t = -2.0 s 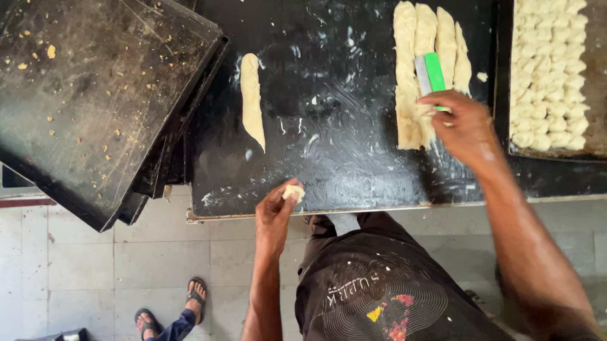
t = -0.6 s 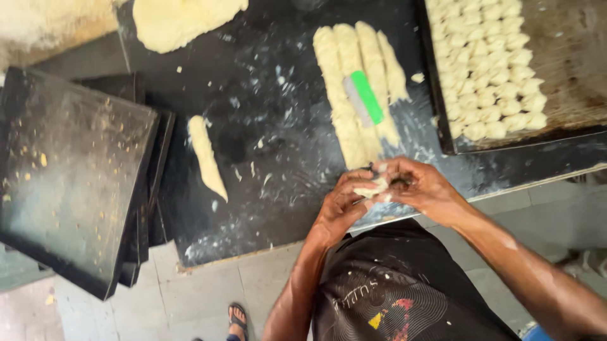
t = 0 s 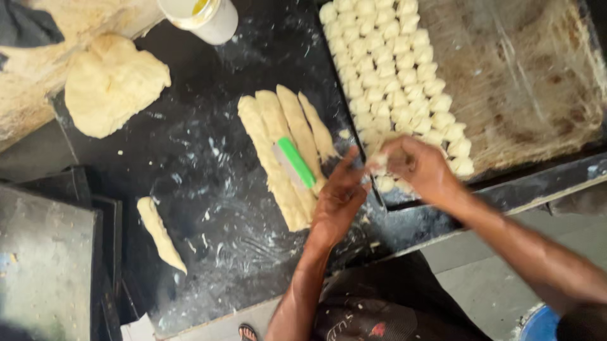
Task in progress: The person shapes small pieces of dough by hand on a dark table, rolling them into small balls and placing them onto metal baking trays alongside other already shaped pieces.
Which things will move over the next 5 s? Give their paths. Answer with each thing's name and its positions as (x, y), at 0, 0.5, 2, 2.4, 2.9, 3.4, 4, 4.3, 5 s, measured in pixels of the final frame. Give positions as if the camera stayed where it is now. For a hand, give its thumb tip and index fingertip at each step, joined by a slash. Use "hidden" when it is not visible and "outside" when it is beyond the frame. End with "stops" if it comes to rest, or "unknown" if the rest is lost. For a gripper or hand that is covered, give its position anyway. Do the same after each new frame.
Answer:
green-handled dough scraper: (294, 164) (294, 164) (294, 164) (294, 164) (294, 164) (294, 164) (294, 164) (266, 162) (159, 298)
long dough strip: (268, 163) (268, 163) (283, 275) (264, 276) (293, 276) (283, 291) (265, 289) (255, 285) (269, 278)
small dough piece: (377, 161) outside hidden hidden hidden hidden hidden hidden hidden
left hand: (368, 188)/(366, 163) (257, 242)/(256, 229) (261, 303)/(236, 270) (325, 272)/(303, 238) (273, 304)/(250, 277) (221, 326)/(205, 303) (196, 323)/(180, 302) (190, 326)/(179, 307) (185, 332)/(169, 316)
right hand: (385, 165)/(384, 151) outside (357, 279)/(326, 278) (325, 267)/(314, 248) (320, 301)/(330, 251) (243, 336)/(245, 290) outside/(177, 314) (252, 187)/(263, 165) (168, 306)/(150, 293)

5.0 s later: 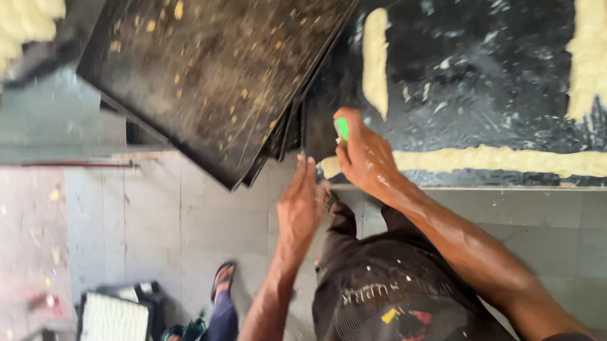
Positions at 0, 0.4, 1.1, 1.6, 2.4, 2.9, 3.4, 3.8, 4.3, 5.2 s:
green-handled dough scraper: (341, 129) (361, 137) (442, 129) (485, 132) (583, 144) (583, 129) (571, 64) stops
small dough piece: hidden (331, 169) (321, 187) (356, 192) (454, 181) (484, 177) (509, 155) (529, 170) (500, 167) outside
left hand: (335, 184)/(318, 160) (333, 175)/(330, 159) (327, 192)/(320, 173) (350, 196)/(346, 175) (414, 194)/(408, 172) (421, 191)/(415, 174) (449, 171)/(443, 154) (480, 177)/(486, 157) (459, 173)/(476, 157) (579, 121)/(583, 114)
right hand: (344, 143)/(346, 115) (353, 154)/(357, 130) (434, 140)/(452, 119) (483, 143)/(504, 123) (571, 155)/(606, 135) (585, 128)/outside (533, 184)/(537, 153) (502, 187)/(506, 174) (480, 189)/(482, 171) outside

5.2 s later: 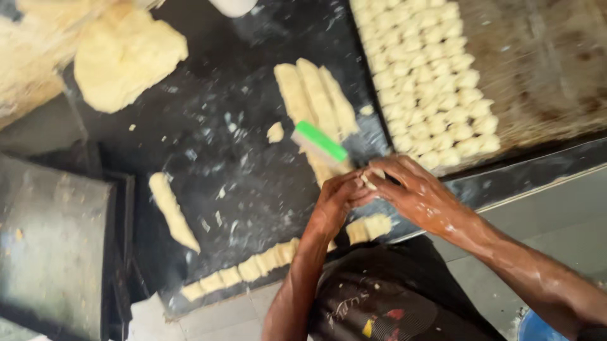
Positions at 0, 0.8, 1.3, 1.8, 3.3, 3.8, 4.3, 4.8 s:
small dough piece: (370, 178) hidden hidden hidden outside outside hidden hidden
small dough piece: (358, 231) (358, 231) (359, 221) (327, 246) (409, 142) (472, 10) stops
small dough piece: hidden hidden hidden hidden hidden hidden (309, 228) (279, 205)
left hand: (362, 185)/(369, 172) (316, 198)/(316, 186) (350, 231)/(355, 217) (326, 263)/(316, 228) (406, 156)/(412, 139) (312, 211)/(309, 201) (302, 236)/(306, 226) (291, 205)/(284, 189)

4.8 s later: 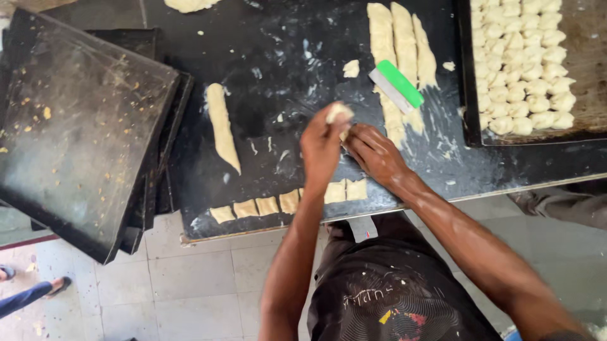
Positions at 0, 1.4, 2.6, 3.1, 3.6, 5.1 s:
small dough piece: (339, 114) (402, 175) outside stops
small dough piece: (357, 189) hidden (356, 200) (315, 185) (327, 190) (378, 173)
left hand: (345, 122)/(339, 108) (401, 178)/(400, 159) (364, 217)/(367, 201) (315, 193)/(307, 173) (326, 208)/(324, 187) (360, 189)/(372, 177)
right hand: (356, 152)/(354, 143) (412, 173)/(408, 163) (583, 53)/(574, 37) (320, 168)/(319, 159) (390, 216)/(378, 206) (408, 198)/(407, 167)

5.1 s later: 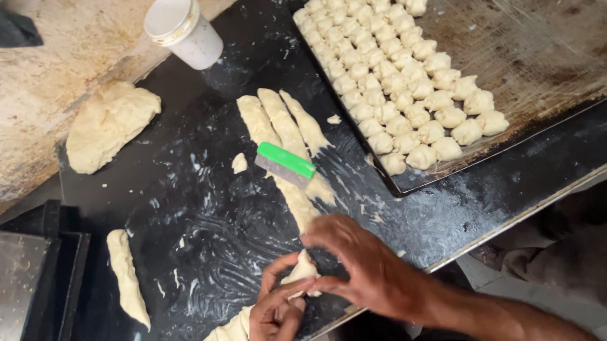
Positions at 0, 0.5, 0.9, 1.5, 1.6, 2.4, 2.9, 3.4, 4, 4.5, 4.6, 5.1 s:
small dough piece: (302, 275) (291, 283) (305, 265) (423, 61) (418, 70) hidden hidden hidden (413, 61) (413, 61) hidden hidden
small dough piece: hidden hidden (261, 329) (261, 329) (262, 325) (268, 294) (259, 311) (286, 293) (371, 231) (421, 62) (414, 56) hidden
small dough piece: hidden hidden (238, 340) (238, 340) (238, 340) (238, 340) (238, 340) (238, 340) (238, 340) (238, 340) (238, 340) (237, 327)
small dough scrap: (239, 163) (239, 163) (239, 163) (239, 163) (239, 163) (239, 163) (239, 163) (239, 163) (239, 163) (239, 163) (239, 163) (252, 222)
left hand: (302, 298)/(307, 280) (284, 293)/(280, 278) (304, 274)/(307, 253) (293, 203)/(299, 191) (265, 239)/(268, 226) (256, 304)/(254, 283) (248, 320)/(254, 292) (266, 299)/(261, 281) (361, 226)/(367, 213) (240, 259)/(241, 245) (231, 310)/(228, 291) (223, 339)/(230, 323)
right hand: (319, 295)/(308, 261) outside (308, 283)/(284, 255) (431, 49)/(426, 50) (426, 54)/(421, 55) (259, 288)/(248, 288) (253, 333)/(228, 317) (291, 325)/(266, 333) (376, 228)/(364, 209) (431, 49)/(421, 49) (419, 54)/(406, 53) (261, 219)/(255, 218)

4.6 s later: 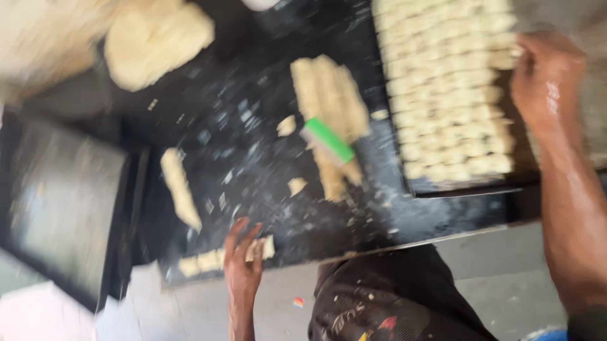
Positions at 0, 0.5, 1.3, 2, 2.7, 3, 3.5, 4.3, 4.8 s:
small dough piece: (266, 247) (259, 235) (284, 240) (324, 211) (545, 116) (496, 84) hidden hidden hidden
small dough piece: (249, 255) (249, 255) (249, 255) (249, 255) (249, 255) (249, 255) (249, 255) (297, 223) (296, 244)
small dough piece: (230, 258) (230, 258) (230, 258) (230, 258) (230, 258) (230, 258) (230, 258) (274, 195) (253, 205)
small dough scrap: (286, 125) (289, 165) hidden hidden hidden hidden hidden hidden hidden
left hand: (264, 237)/(263, 223) (249, 243)/(253, 231) (279, 245)/(293, 233) (324, 223)/(320, 218) (380, 173)/(390, 162) (266, 221)/(270, 214) (236, 267)/(231, 255) (280, 200)/(279, 188) (305, 243)/(313, 222)
right hand: (513, 60)/(501, 54) (293, 165)/(288, 162) (292, 259)/(273, 248) (333, 226)/(320, 194) (552, 125)/(543, 113) (512, 87)/(526, 66) (320, 234)/(316, 220) (308, 231)/(295, 220) (307, 251)/(292, 238)

